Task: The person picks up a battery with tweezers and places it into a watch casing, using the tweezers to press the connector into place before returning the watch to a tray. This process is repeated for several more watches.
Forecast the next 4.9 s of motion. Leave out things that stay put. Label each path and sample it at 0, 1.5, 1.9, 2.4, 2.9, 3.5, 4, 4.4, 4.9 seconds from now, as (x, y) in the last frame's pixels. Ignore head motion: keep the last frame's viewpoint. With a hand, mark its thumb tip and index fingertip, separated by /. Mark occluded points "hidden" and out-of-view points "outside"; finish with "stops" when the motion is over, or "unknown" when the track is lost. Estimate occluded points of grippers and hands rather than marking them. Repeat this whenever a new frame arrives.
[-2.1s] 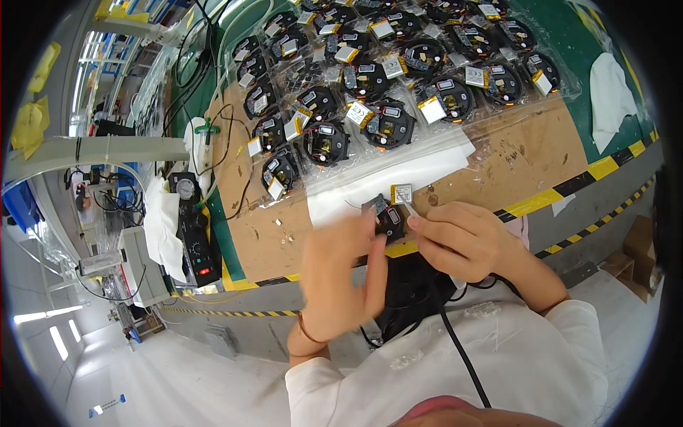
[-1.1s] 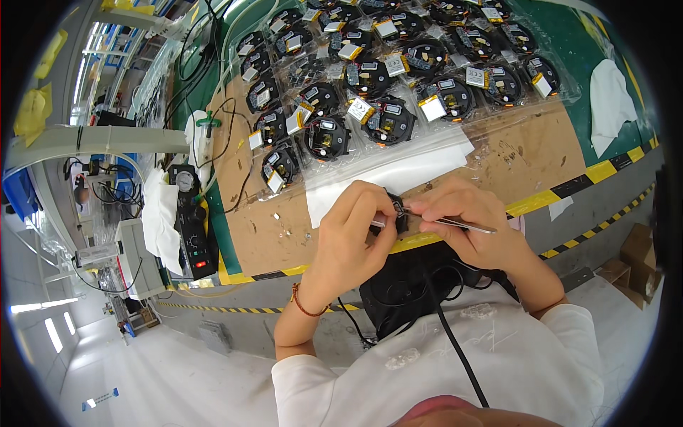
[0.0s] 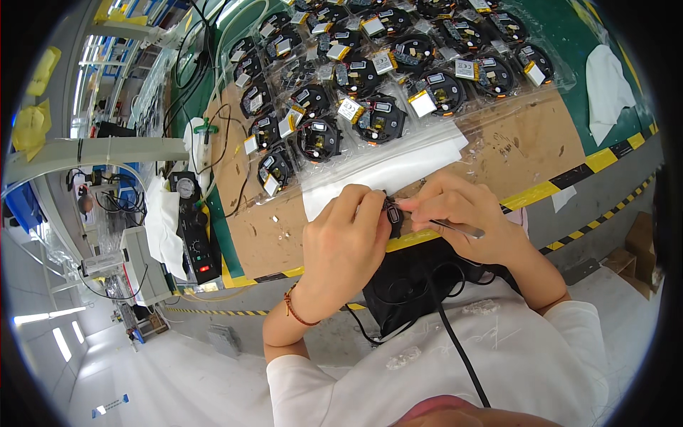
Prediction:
left hand: (379, 216)/(379, 204) (379, 226)/(380, 222) stops
right hand: (424, 222)/(406, 215) (417, 227)/(412, 220) (417, 229)/(412, 221) (417, 229)/(411, 215) (418, 229)/(415, 217) (418, 234)/(415, 217) (421, 239)/(426, 229) stops

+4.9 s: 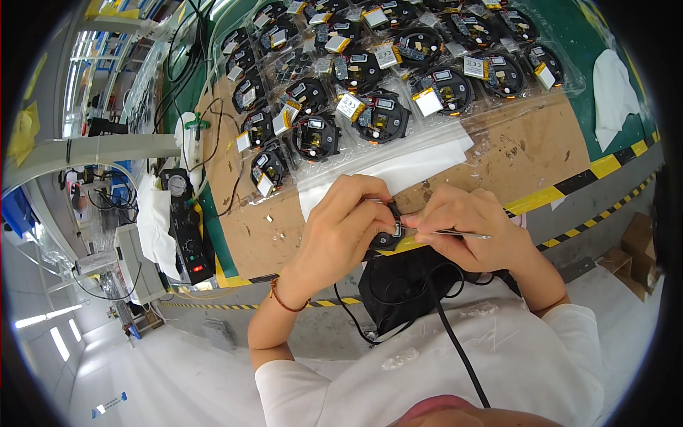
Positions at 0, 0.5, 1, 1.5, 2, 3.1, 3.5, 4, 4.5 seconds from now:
metal tweezers: (450, 232) (471, 213) (472, 216) (472, 223) (473, 214) (463, 225) (460, 220) stops
black round watch casing with battery: (387, 228) (379, 228) (278, 57) (295, 63) stops
black round watch casing with battery: (306, 96) (306, 96) (306, 96) (306, 93) (259, 89) (399, 234) (399, 234) (400, 227) (401, 228)
left hand: (385, 226)/(382, 221) (379, 253)/(385, 213) (298, 57)/(264, 51) (308, 104)/(276, 108) (277, 93)/(251, 98) (388, 226)/(392, 216) stops
right hand: (418, 241)/(429, 232) (438, 221)/(445, 209) (445, 215)/(451, 206) (439, 219)/(449, 215) (444, 208)/(454, 202) (429, 231)/(437, 224) (428, 228)/(432, 222) (426, 221)/(431, 211) (441, 224)/(442, 220)

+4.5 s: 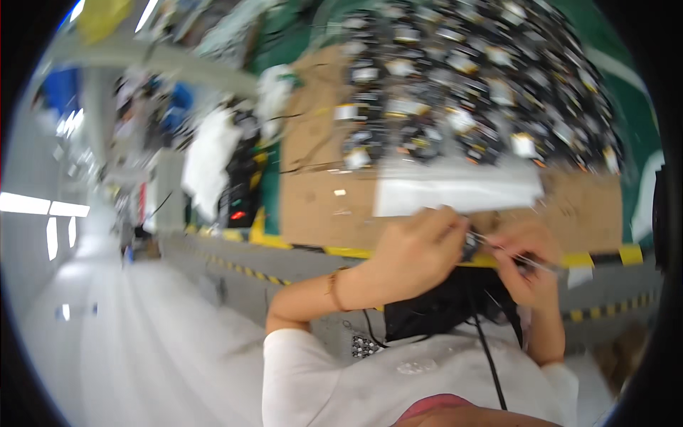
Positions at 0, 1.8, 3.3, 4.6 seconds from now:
left hand: (449, 243)/(460, 230) (450, 236)/(463, 221) (446, 247)/(454, 240) (446, 251)/(453, 246)
right hand: (497, 252)/(502, 249) (488, 257)/(494, 249) (485, 254)/(492, 248) (483, 264)/(489, 253)

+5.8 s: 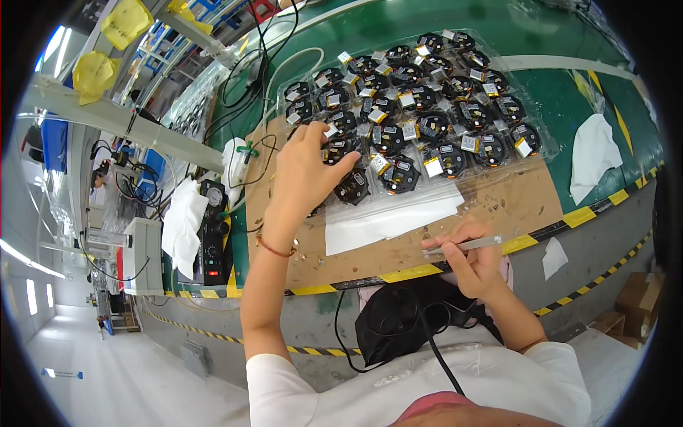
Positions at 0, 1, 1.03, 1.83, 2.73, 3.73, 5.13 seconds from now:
metal tweezers: (462, 246) (462, 246) (463, 246) (448, 254) (447, 257) (444, 261) (453, 277)
black round watch casing with battery: (351, 186) (333, 196) (335, 204) (392, 264) (397, 267) (397, 269) (400, 275)
left hand: (352, 157)/(325, 133) (329, 194)/(320, 191) (330, 199)/(321, 197) (375, 254)/(390, 234) (387, 259)/(391, 250) (386, 265)/(388, 257) (386, 259)/(387, 252)
right hand: (445, 247)/(452, 240) (444, 247)/(449, 241) (446, 246)/(450, 240) (426, 261)/(431, 253) (424, 263)/(429, 255) (418, 268)/(425, 260) (426, 280)/(427, 274)

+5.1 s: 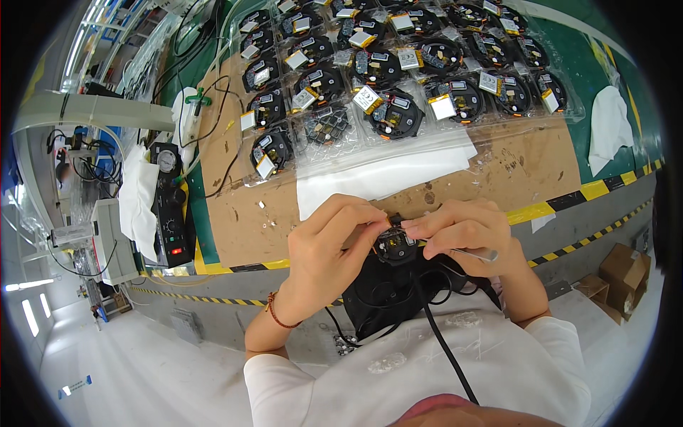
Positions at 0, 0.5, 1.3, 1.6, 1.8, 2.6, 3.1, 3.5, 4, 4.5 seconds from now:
metal tweezers: (461, 250) (466, 261) (467, 258) (471, 254) (470, 254) (468, 255) (464, 255) (458, 256) (433, 258) (415, 247)
black round watch casing with battery: (395, 244) (396, 248) (396, 248) (396, 245) (396, 245) (396, 241) (396, 237) (391, 234) (376, 221) (376, 219)
left hand: (376, 224)/(377, 216) (384, 227)/(384, 224) (384, 230)/(393, 215) (383, 229)/(386, 214) (387, 226)/(384, 214) (376, 241)/(383, 209) (379, 241)/(390, 214) (366, 240)/(372, 210) (361, 229)/(358, 199) (362, 228)/(356, 200)
right hand: (427, 251)/(430, 247) (431, 263)/(435, 262) (432, 259)/(435, 259) (429, 261)/(436, 254) (428, 259)/(435, 252) (424, 258)/(433, 247) (425, 249)/(429, 247) (425, 254)/(427, 246) (419, 266)/(426, 255) (413, 257)/(422, 255)

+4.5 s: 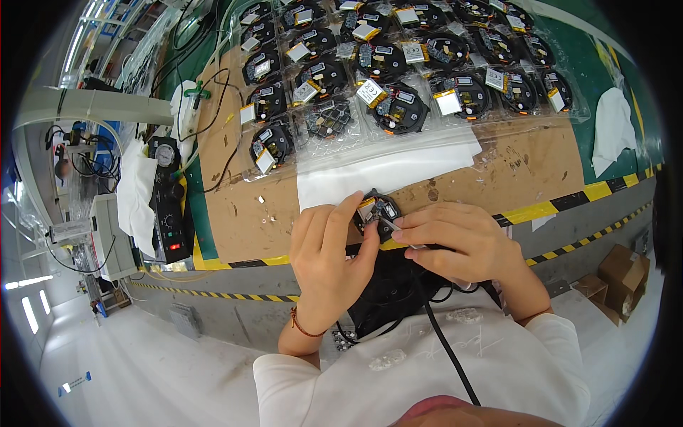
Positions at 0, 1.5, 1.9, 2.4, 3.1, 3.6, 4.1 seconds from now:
metal tweezers: (418, 244) (412, 236) (418, 237) (436, 248) (455, 226) (470, 209) (466, 198)
black round watch casing with battery: (379, 216) (381, 222) (383, 220) (383, 218) (394, 220) (402, 222) (406, 226)
left hand: (364, 224)/(359, 196) (377, 240)/(377, 195) (389, 247)/(378, 196) (385, 242)/(379, 196) (385, 239)/(391, 198) (393, 231)/(397, 202) (390, 219)/(399, 202)
right hand: (416, 255)/(425, 253) (421, 252)/(449, 261) (431, 256)/(457, 261) (439, 262)/(462, 263) (405, 261)/(409, 258) (445, 214)/(459, 198) (444, 208)/(449, 192)

